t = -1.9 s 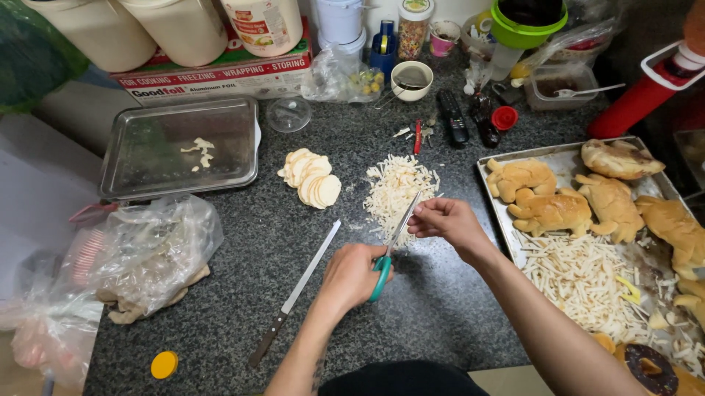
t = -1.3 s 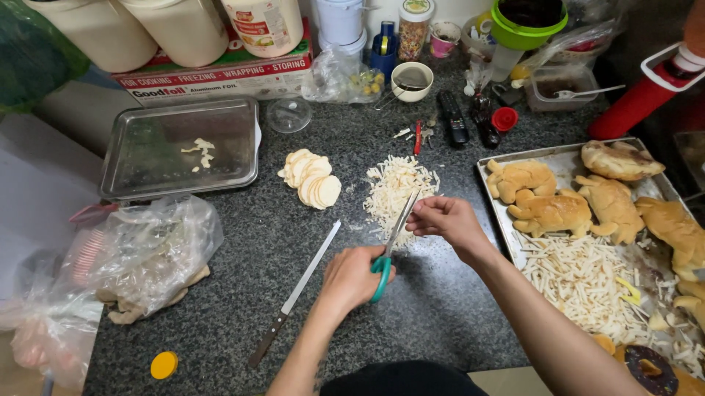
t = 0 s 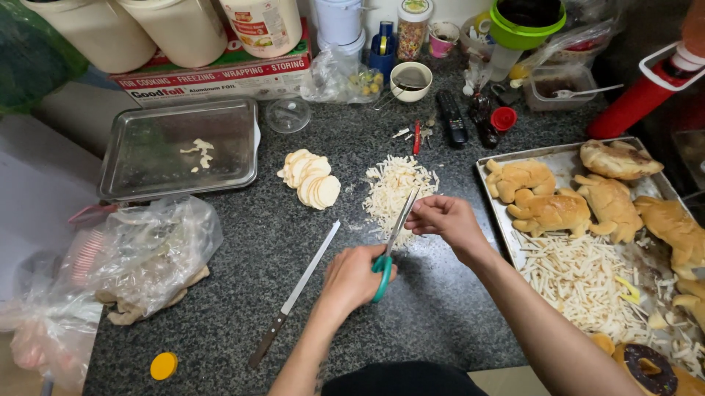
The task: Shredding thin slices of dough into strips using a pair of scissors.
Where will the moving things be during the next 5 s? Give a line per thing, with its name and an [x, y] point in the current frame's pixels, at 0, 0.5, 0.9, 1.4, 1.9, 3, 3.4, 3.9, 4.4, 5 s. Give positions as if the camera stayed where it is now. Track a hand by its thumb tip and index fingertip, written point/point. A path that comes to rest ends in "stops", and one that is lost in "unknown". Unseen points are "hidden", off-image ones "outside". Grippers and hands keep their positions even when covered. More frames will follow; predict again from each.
teal-handled scissors: [388, 254] [388, 254] [388, 251] [402, 253] [411, 257] [385, 273] [390, 267] [391, 255] [381, 254] [284, 277]
small remnant of dough slice: [413, 211] [412, 212] [414, 210] [420, 208] [423, 213] [425, 236] [423, 228] hidden hidden hidden
left hand: [394, 272]/[392, 259] [393, 269]/[390, 272] [395, 269]/[387, 253] [414, 274]/[403, 261] [425, 277]/[414, 273] [384, 294]/[376, 295] [396, 287]/[388, 288] [394, 270]/[393, 266] [368, 262]/[361, 235] [299, 284]/[292, 269]
right hand: [415, 206]/[414, 208] [415, 208]/[414, 210] [417, 202]/[416, 205] [422, 202]/[419, 205] [426, 208]/[423, 210] [426, 230]/[426, 233] [424, 224]/[423, 227] [419, 208]/[420, 216] [394, 239]/[385, 211] [367, 199]/[375, 202]

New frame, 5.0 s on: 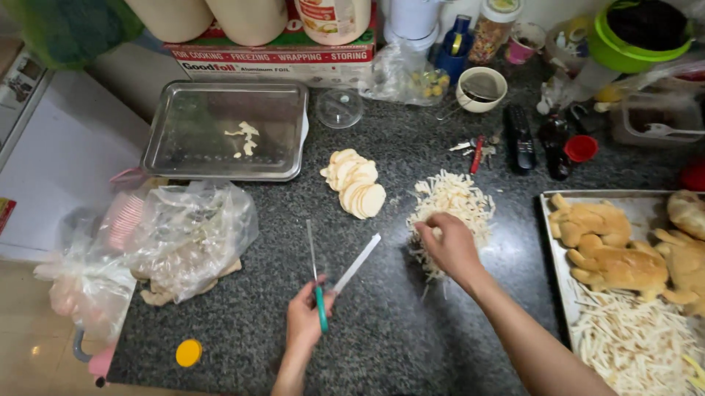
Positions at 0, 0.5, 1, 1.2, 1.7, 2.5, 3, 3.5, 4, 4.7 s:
teal-handled scissors: [317, 286] [315, 276] [339, 282] [378, 284] [448, 303] [440, 295] [441, 293] [439, 291] [441, 295] [430, 287]
round white dough slices: [372, 199] [375, 193] [426, 220] [456, 241] [497, 269] [485, 265] [487, 263] stops
left hand: [332, 297]/[326, 279] [329, 289]/[325, 270] [349, 300]/[345, 281] [383, 308]/[373, 284] [449, 324]/[443, 294] [438, 317]/[442, 303] [440, 316]/[437, 298] [441, 313]/[439, 300] [440, 318]/[436, 312] [434, 312]/[427, 281]
right hand: [420, 227]/[428, 230] [371, 201]/[379, 163] [426, 224]/[427, 206] [455, 240]/[457, 228] [497, 268]/[490, 259] [484, 263]/[477, 257] [487, 258]/[479, 255] [487, 260]/[480, 254] [486, 262]/[479, 257] [490, 257]/[481, 256]

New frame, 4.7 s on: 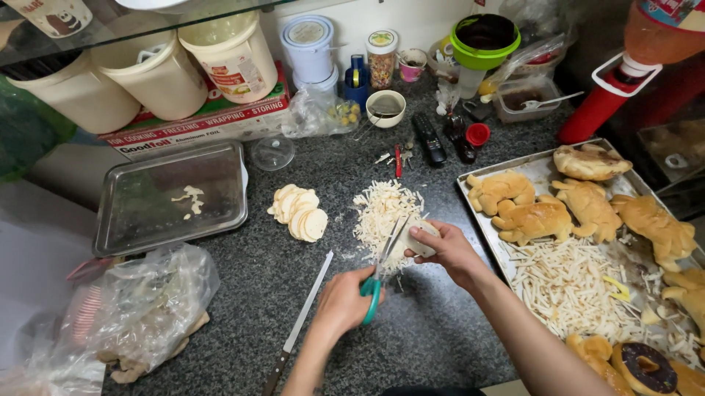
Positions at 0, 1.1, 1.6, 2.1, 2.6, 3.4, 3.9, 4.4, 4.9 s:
left hand: [383, 294]/[374, 272] [383, 294]/[377, 281] [384, 299]/[383, 290] [381, 294]/[379, 282] [385, 303]/[382, 300] [382, 301]/[374, 279] [384, 303]/[381, 300] [385, 300]/[387, 281] [386, 300]/[382, 284]

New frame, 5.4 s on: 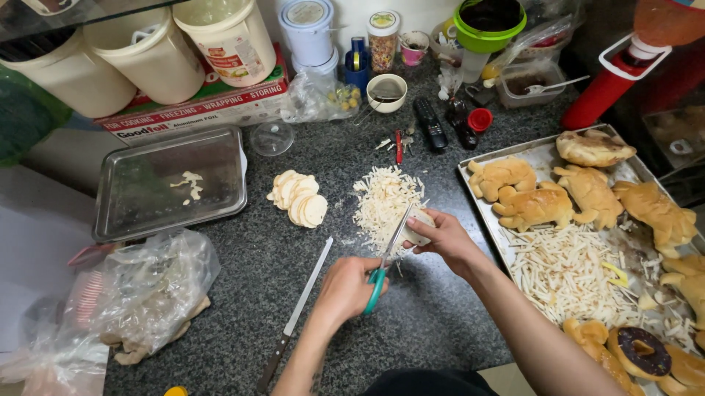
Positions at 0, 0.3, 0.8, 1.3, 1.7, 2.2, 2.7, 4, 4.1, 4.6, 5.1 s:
left hand: [387, 284]/[385, 281] [383, 279]/[380, 269] [388, 284]/[385, 270] [387, 283]/[385, 277] [381, 283]/[375, 262] [388, 284]/[385, 269] [384, 277]/[384, 268] [381, 279]/[380, 262] [382, 282]/[378, 263] [386, 285]/[385, 276] [383, 277]/[382, 266]

